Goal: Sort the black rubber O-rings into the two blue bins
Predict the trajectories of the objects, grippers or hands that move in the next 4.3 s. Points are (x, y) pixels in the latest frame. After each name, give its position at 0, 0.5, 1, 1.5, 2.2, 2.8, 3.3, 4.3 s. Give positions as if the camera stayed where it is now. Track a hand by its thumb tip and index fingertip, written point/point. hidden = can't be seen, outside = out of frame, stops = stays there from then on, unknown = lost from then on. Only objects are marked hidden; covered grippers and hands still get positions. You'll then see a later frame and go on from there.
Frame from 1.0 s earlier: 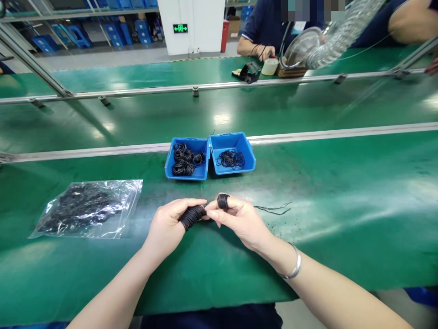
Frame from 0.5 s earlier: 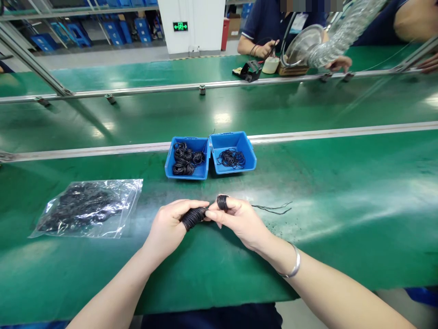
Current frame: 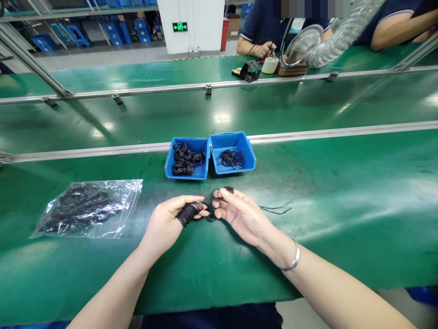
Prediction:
stack of black O-rings: (228, 191) (232, 192) (226, 201) (230, 194) (226, 203) (236, 187) (226, 201) (234, 191)
right hand: (222, 191)/(220, 198) (222, 191)/(216, 198) (209, 212)/(208, 210) (221, 196)/(220, 202) (207, 215)/(208, 217) (229, 184)/(226, 188) (208, 214)/(206, 212) (221, 191)/(218, 197)

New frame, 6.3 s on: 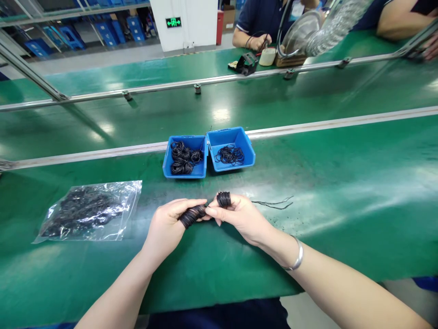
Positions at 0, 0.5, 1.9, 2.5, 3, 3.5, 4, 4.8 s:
stack of black O-rings: (224, 199) (232, 187) (229, 189) (221, 201) (228, 186) (222, 198) (223, 196) (226, 193)
right hand: (207, 211)/(210, 216) (220, 188)/(216, 192) (218, 192)/(213, 195) (205, 212)/(207, 217) (223, 186)/(218, 190) (208, 209)/(208, 211) (212, 202)/(214, 208) (215, 197)/(213, 204)

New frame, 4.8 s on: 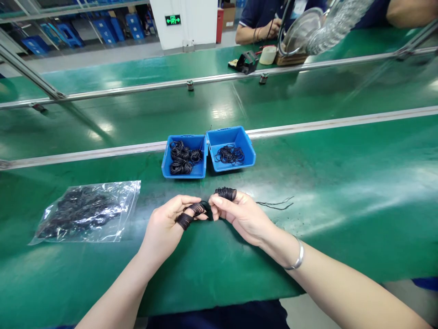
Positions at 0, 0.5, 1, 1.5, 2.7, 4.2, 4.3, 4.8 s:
stack of black O-rings: (226, 194) (224, 198) (224, 195) (220, 201) (224, 192) (223, 193) (224, 194) (220, 204)
right hand: (214, 198)/(213, 205) (209, 206)/(210, 210) (215, 196)/(209, 205) (206, 212)/(207, 214) (217, 194)/(213, 202) (215, 196)/(209, 202) (214, 197)/(211, 205) (204, 217)/(203, 219)

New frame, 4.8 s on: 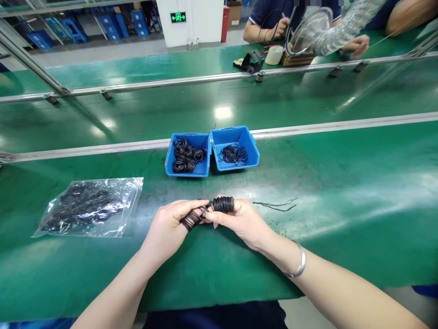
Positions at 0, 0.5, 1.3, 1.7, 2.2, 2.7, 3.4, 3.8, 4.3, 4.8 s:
stack of black O-rings: (192, 218) (188, 214) (182, 214) (177, 213) (191, 219) (194, 219) stops
stack of black O-rings: (223, 204) (232, 190) (231, 189) (232, 188) (227, 200) (223, 206) stops
left hand: (199, 211)/(207, 203) (199, 206)/(204, 198) (190, 207)/(198, 205) (187, 206)/(194, 204) (200, 211)/(208, 209) (200, 211)/(208, 206) (200, 213)/(206, 206) (191, 213)/(209, 208) (191, 214)/(209, 205) (199, 211)/(213, 204)
right hand: (207, 216)/(206, 217) (222, 190)/(216, 195) (221, 194)/(220, 195) (223, 189)/(222, 199) (210, 208)/(220, 220) (206, 221)/(206, 216) (206, 224)/(209, 219) (213, 215)/(215, 219) (213, 211)/(214, 217) (212, 215)/(209, 217)

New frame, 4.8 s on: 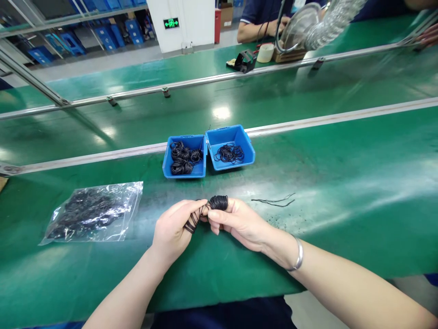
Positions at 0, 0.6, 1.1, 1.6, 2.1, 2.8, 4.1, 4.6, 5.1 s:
stack of black O-rings: (194, 220) (178, 210) (188, 216) (187, 216) (181, 215) (191, 221) (188, 219) (171, 219) (171, 215)
stack of black O-rings: (219, 203) (229, 189) (229, 192) (225, 197) (230, 189) (222, 201) (221, 202) (228, 189) (226, 191)
left hand: (197, 211)/(210, 203) (188, 202)/(187, 199) (195, 208)/(203, 205) (196, 207)/(201, 203) (190, 207)/(196, 206) (199, 214)/(210, 204) (195, 210)/(204, 201) (179, 216)/(186, 222) (175, 211)/(184, 211)
right hand: (208, 213)/(207, 216) (220, 193)/(213, 195) (214, 196)/(213, 202) (208, 210)/(212, 212) (217, 193)/(218, 203) (206, 215)/(204, 215) (206, 214)/(203, 211) (216, 194)/(216, 203) (213, 195)/(217, 208)

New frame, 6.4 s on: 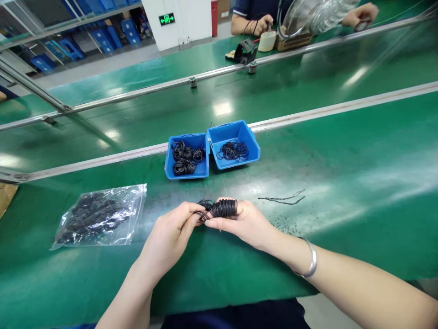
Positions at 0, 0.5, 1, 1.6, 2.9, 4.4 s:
stack of black O-rings: (201, 216) (194, 206) (202, 210) hidden hidden hidden
stack of black O-rings: (224, 208) (232, 187) (230, 196) (239, 182) hidden (218, 251)
thin black twist ties: (282, 199) (282, 199) (282, 199) (282, 199) (282, 199) (238, 232)
left hand: (198, 215)/(206, 214) (191, 206)/(194, 205) (197, 211)/(205, 205) (183, 201)/(185, 191) (244, 286)/(271, 287) (242, 265)/(243, 263)
right hand: (207, 225)/(206, 220) (223, 191)/(219, 194) (214, 204)/(216, 210) (227, 188)/(224, 189) (226, 306)/(222, 298) (258, 259)/(239, 248)

